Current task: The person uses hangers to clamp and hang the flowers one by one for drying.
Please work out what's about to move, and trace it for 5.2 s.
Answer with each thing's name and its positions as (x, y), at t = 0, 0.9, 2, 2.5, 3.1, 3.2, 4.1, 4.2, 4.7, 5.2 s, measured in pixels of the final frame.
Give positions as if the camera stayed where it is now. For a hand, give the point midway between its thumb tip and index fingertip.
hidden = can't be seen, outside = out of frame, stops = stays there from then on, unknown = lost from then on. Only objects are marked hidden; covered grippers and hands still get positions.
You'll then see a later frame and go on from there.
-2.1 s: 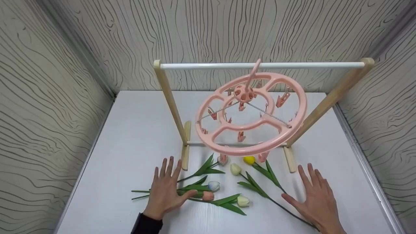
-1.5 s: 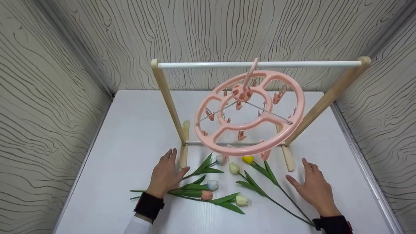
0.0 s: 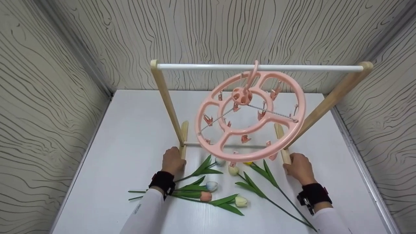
wooden rack with white rail: (263, 68) (254, 72) stops
yellow tulip: (274, 182) (274, 182) (274, 182) (274, 182) (273, 178) (274, 177) (248, 182) (245, 185) (242, 190) (239, 192)
left hand: (186, 165) (179, 168) (190, 171) (195, 182) (205, 187) (206, 187) (236, 202) (239, 203) (247, 202) (246, 204)
right hand: (291, 169) (286, 172) (290, 197) (295, 210) (300, 202) (303, 200) (281, 198) (277, 200) (265, 201) (258, 200)

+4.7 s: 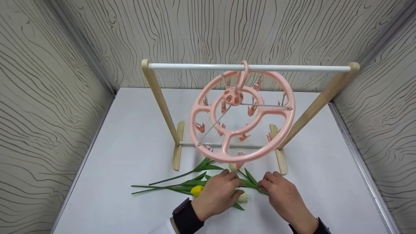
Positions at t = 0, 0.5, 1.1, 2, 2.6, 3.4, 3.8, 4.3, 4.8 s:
yellow tulip: (242, 184) (239, 186) (234, 185) (236, 184) (229, 182) (228, 181) (226, 179) stops
left hand: (248, 196) (247, 197) (239, 195) (248, 191) (241, 183) (233, 174) stops
right hand: (266, 195) (258, 194) (268, 182) (262, 177) (257, 172) (245, 165) (242, 169) (239, 170) (238, 173)

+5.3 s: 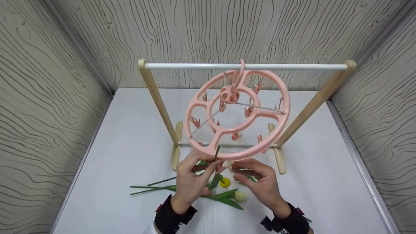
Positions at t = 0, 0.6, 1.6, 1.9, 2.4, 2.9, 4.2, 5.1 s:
yellow tulip: (217, 173) (210, 165) (206, 157) (205, 159) (200, 156) stops
cream white tulip: (252, 179) (252, 179) (252, 179) (252, 179) (262, 186) (263, 181) (252, 194) (227, 193)
left hand: (223, 166) (212, 159) (201, 152) (202, 153) (202, 162) (218, 175) (255, 196) (246, 194)
right hand: (239, 174) (257, 179) (276, 201) (277, 204) (279, 202) (284, 197) (263, 196) (259, 193)

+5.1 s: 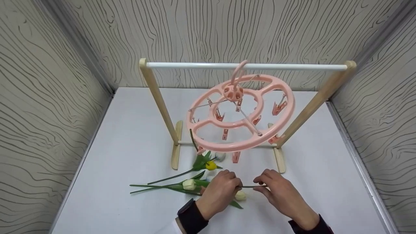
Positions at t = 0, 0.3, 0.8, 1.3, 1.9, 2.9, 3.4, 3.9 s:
cream white tulip: (229, 187) (227, 186) (226, 189) (225, 190) (228, 186) (214, 175) (217, 173) (219, 170)
left hand: (245, 193) (242, 192) (252, 194) (254, 190) (246, 191) (228, 173) (227, 169) (227, 166)
right hand: (259, 192) (265, 192) (263, 189) (256, 187) (263, 175) (246, 156) (242, 153) (238, 155)

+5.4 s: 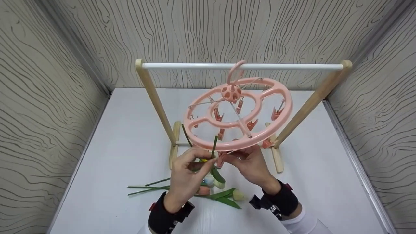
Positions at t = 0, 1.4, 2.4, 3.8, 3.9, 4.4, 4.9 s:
cream white tulip: (214, 168) (206, 162) (208, 157) (234, 161) stops
light blue tulip: (168, 187) (168, 187) (168, 187) (168, 187) (168, 187) (181, 182) (181, 182)
left hand: (221, 164) (209, 155) (206, 153) (182, 189) (181, 193) (173, 193) (171, 194)
right hand: (227, 156) (226, 169) (243, 182) (250, 190) stops

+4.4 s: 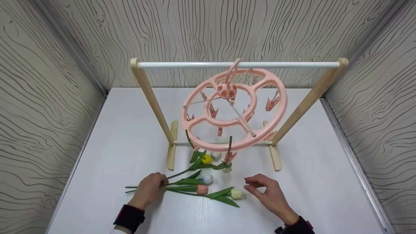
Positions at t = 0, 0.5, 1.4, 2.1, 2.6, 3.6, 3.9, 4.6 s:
light blue tulip: (178, 183) (179, 183) (207, 188) (227, 192) (234, 194) (245, 185) (245, 186) (241, 190)
left hand: (171, 192) (169, 193) (199, 195) (221, 197) (229, 198) (228, 183) (235, 181) (237, 177)
right hand: (249, 189) (249, 189) (241, 195) (230, 199) (234, 200) (247, 190) (244, 188) (240, 186)

